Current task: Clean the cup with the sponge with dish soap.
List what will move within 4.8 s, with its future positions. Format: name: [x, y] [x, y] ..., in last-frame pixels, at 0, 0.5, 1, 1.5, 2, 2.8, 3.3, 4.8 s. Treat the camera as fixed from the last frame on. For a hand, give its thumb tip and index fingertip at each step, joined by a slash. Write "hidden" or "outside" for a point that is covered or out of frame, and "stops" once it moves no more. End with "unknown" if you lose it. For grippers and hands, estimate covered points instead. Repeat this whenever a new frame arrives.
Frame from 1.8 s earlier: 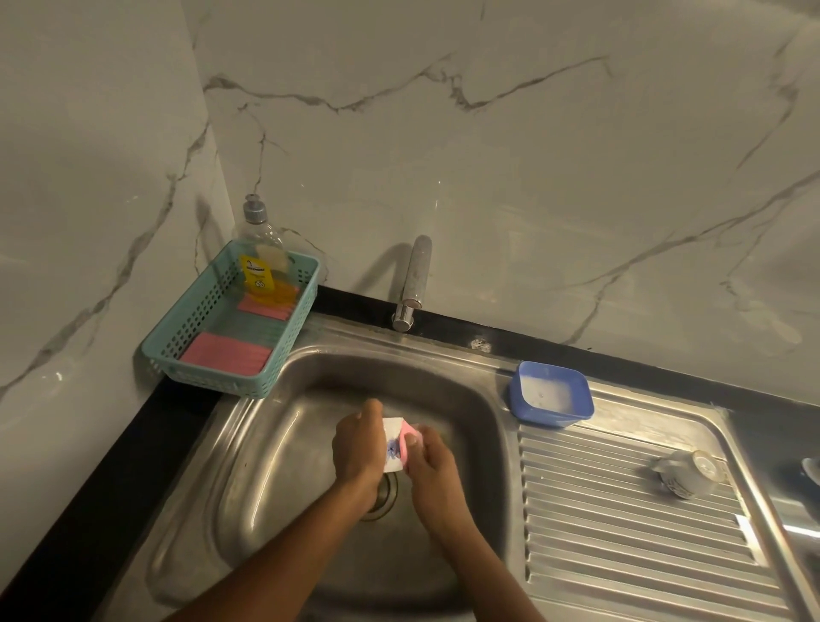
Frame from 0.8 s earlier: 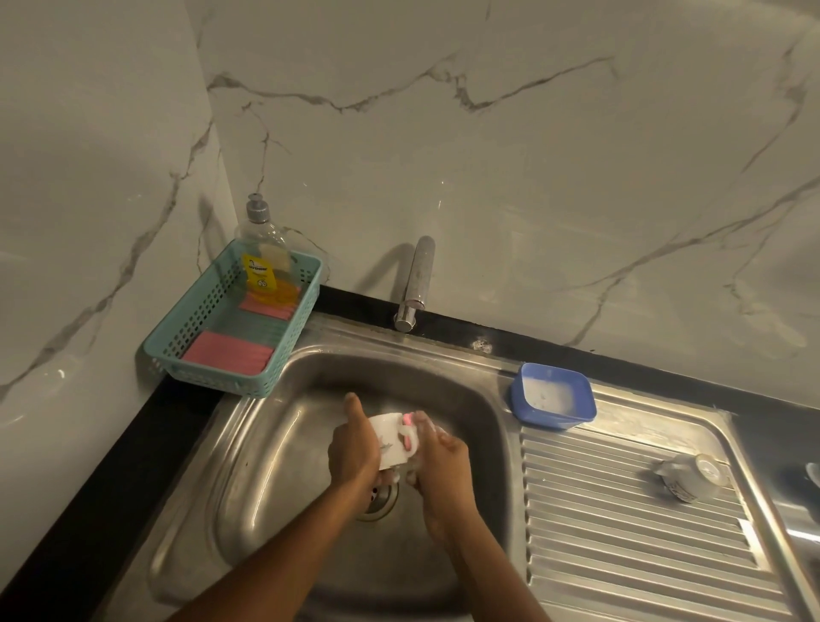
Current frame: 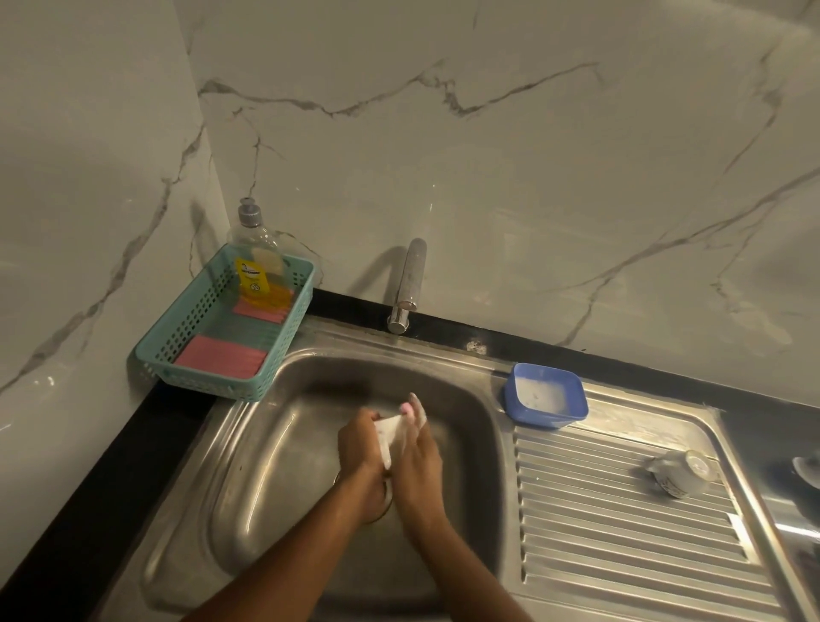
small white cup with blue flower: [388, 439] [372, 438] [411, 435] [406, 437] [395, 429] [375, 419] [386, 431] [391, 428]
small soapy pink sponge: [406, 412] [383, 428] [442, 414] [419, 404] [415, 410] [385, 419] [404, 422] [415, 405]
left hand: [374, 419]/[395, 426] [362, 413]/[386, 423] [402, 392]/[423, 421] [408, 411]/[420, 419] [394, 405]/[409, 414] [377, 411]/[404, 414] [386, 409]/[412, 414] [406, 400]/[417, 411]
right hand: [401, 420]/[394, 405] [380, 430]/[377, 414] [439, 413]/[430, 416] [430, 408]/[408, 415] [412, 423]/[395, 415] [379, 434]/[385, 395] [415, 418]/[398, 403] [415, 410]/[414, 404]

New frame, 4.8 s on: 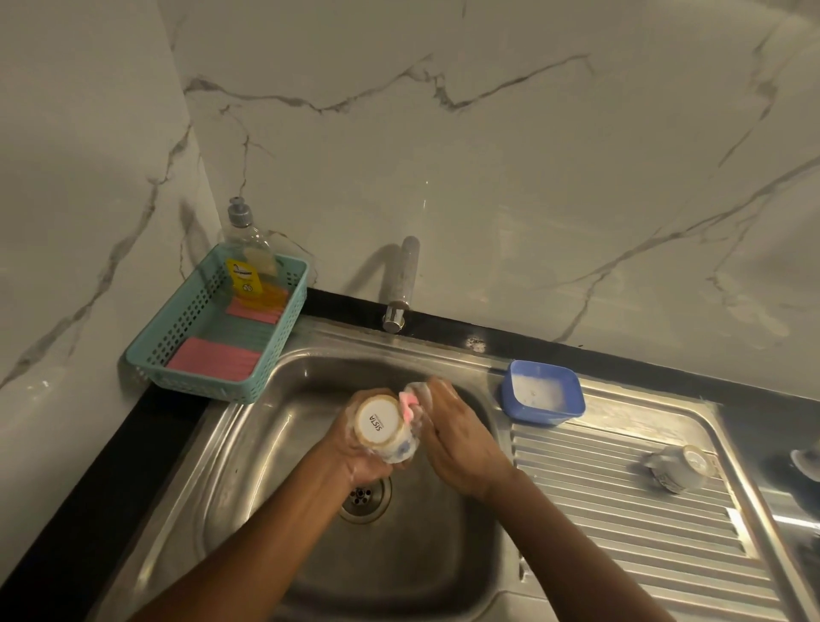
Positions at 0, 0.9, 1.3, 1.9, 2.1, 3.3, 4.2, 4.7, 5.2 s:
small white cup with blue flower: [384, 428] [389, 425] [395, 430] [390, 429] [394, 428] [402, 434] [404, 418] [400, 431] [400, 439]
small soapy pink sponge: [409, 405] [425, 411] [398, 407] [399, 428] [413, 407] hidden hidden hidden hidden
left hand: [399, 400]/[410, 411] [377, 409]/[385, 415] [382, 407]/[391, 411] [374, 414]/[385, 418] [377, 407]/[389, 415] [411, 460]/[424, 365] [404, 396]/[425, 415] [392, 401]/[410, 428] [386, 406]/[400, 443]
right hand: [408, 410]/[408, 404] [425, 417]/[417, 443] [405, 411]/[402, 421] [402, 440]/[393, 439] [410, 414]/[407, 411] [417, 462]/[395, 446] [404, 417]/[388, 421] [398, 438]/[387, 445] [397, 445]/[390, 457]

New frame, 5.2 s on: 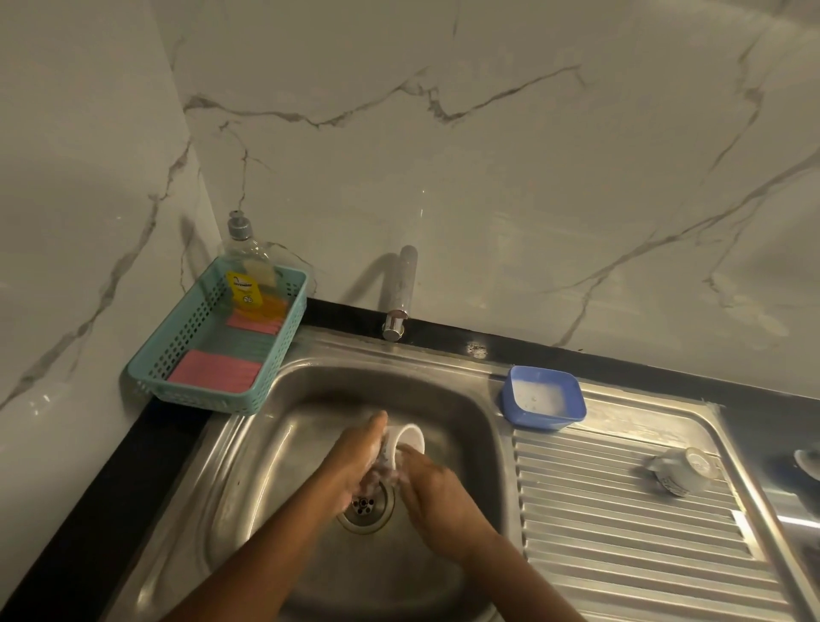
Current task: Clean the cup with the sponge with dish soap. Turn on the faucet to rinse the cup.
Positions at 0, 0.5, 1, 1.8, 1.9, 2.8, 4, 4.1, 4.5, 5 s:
small white cup with blue flower: [402, 448] [388, 456] [392, 438] [391, 421] [388, 421] [360, 420] [351, 431] stops
small soapy pink sponge: hidden hidden [449, 416] [520, 389] [540, 396] stops
left hand: [388, 414]/[402, 452] [381, 436]/[399, 464] [387, 419]/[407, 456] [382, 407]/[410, 431] [374, 414]/[406, 429] [352, 408]/[379, 427] [344, 419]/[367, 437] [343, 420]/[365, 439] [342, 421]/[366, 441] [349, 417]/[373, 436]
right hand: [400, 454]/[393, 466] [409, 483]/[394, 464] [476, 415]/[466, 405] [507, 394]/[501, 371] [458, 381]/[452, 352] [388, 366]/[397, 335] [365, 392]/[358, 391] [368, 397]/[365, 397] [361, 399]/[362, 394] [361, 381]/[356, 380]

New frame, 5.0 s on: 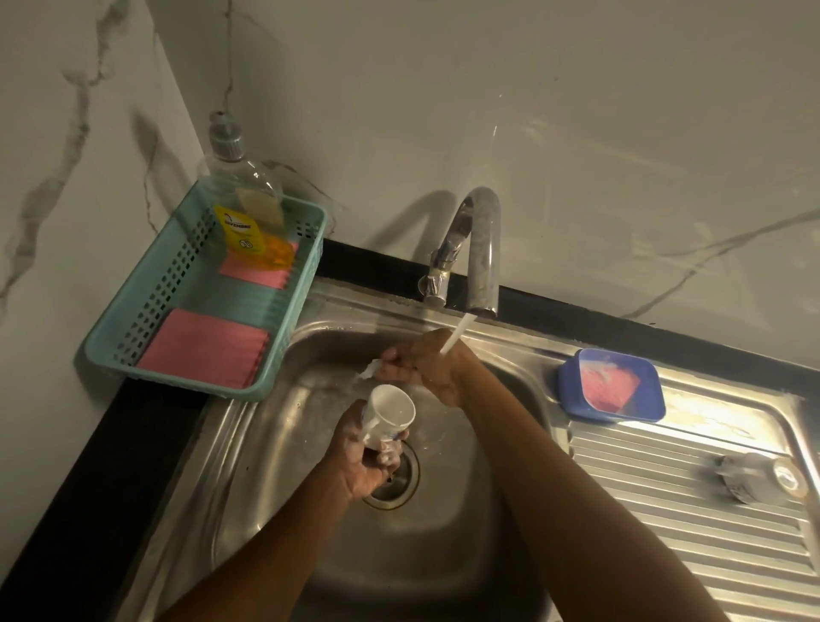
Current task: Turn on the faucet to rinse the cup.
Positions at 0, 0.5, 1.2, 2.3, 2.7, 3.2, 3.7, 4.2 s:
small white cup with blue flower: [386, 415] [421, 386] [409, 381] [411, 384] [417, 383] [424, 387] [412, 385] [400, 388]
left hand: [378, 400]/[406, 422] [404, 340]/[424, 381] [372, 383]/[391, 396] [399, 360]/[414, 377] [408, 380]/[427, 390] [427, 367]/[428, 360] [393, 354]/[408, 375] [377, 360]/[410, 382]
right hand: [395, 361]/[389, 360] [394, 411]/[417, 363] [381, 398]/[411, 368] [382, 403]/[404, 369] [403, 396]/[412, 373] [440, 368]/[417, 378] [426, 381]/[408, 393] [408, 376]/[400, 387]

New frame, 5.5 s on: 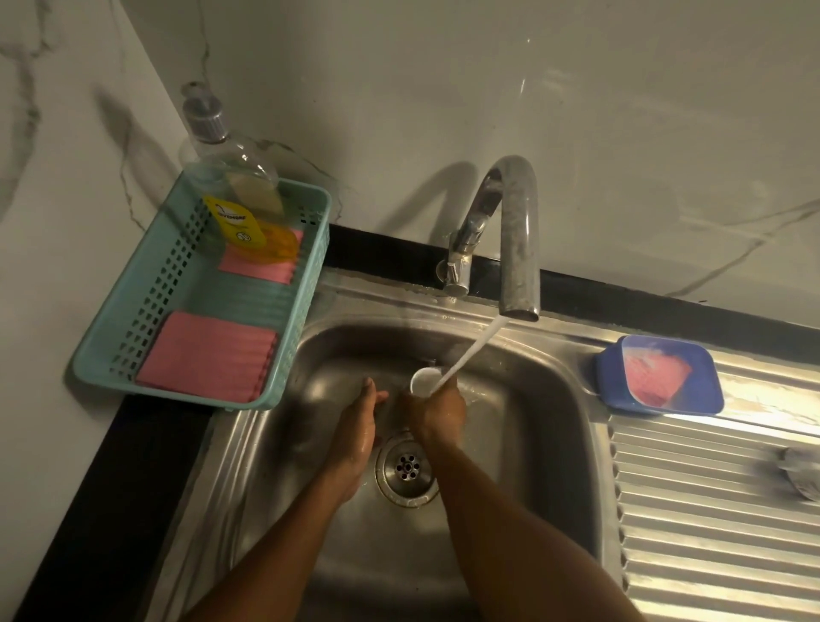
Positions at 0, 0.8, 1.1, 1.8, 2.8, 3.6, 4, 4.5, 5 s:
small white cup with blue flower: [427, 383] [451, 361] [434, 382] [449, 376] [438, 382] [435, 367] [433, 366] [446, 380] [430, 379]
left hand: [368, 380]/[398, 395] [429, 348]/[444, 356] [432, 363]/[441, 374] [432, 353]/[442, 352] [426, 362]/[457, 390] [418, 352]/[439, 352] [425, 353]/[436, 357] [423, 357]/[447, 374] [414, 353]/[441, 370]
right hand: [390, 400]/[417, 377] [446, 362]/[421, 364] [426, 417]/[416, 391] [428, 380]/[417, 372] [439, 380]/[425, 382] [424, 386]/[415, 372] [432, 375]/[423, 370] [436, 370]/[416, 380] [431, 379]/[418, 392]

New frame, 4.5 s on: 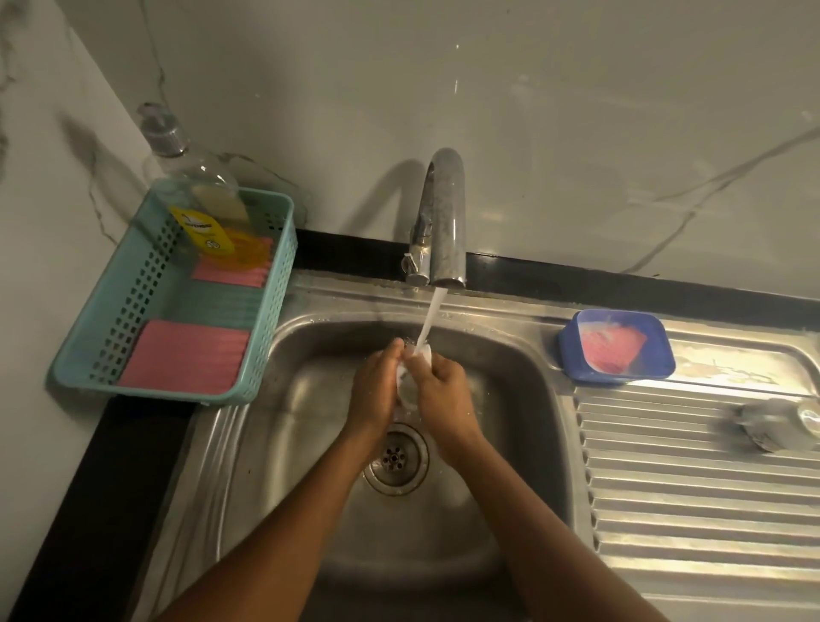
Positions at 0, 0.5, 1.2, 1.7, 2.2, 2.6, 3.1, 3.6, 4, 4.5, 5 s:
small white cup with blue flower: [413, 364] [399, 365] [402, 374] [412, 370] [399, 369] [408, 384] [402, 376] [410, 405] [438, 393] [411, 412] [418, 420]
left hand: [390, 344]/[415, 359] [382, 342]/[411, 357] [387, 355]/[406, 365] [402, 348]/[422, 359] [386, 342]/[405, 353] [378, 371]/[402, 382] [374, 369]/[398, 376] [425, 362]/[435, 368] [427, 347]/[441, 366] [401, 309]/[399, 261] [393, 315]/[404, 278]
right hand: [400, 354]/[384, 366] [397, 364]/[388, 378] [387, 410]/[377, 397] [405, 374]/[395, 378] [404, 347]/[377, 368] [394, 423]/[398, 403] [391, 392]/[396, 372] [410, 371]/[396, 374] [433, 363]/[406, 375] [395, 402]/[436, 375] [394, 418]/[427, 398]

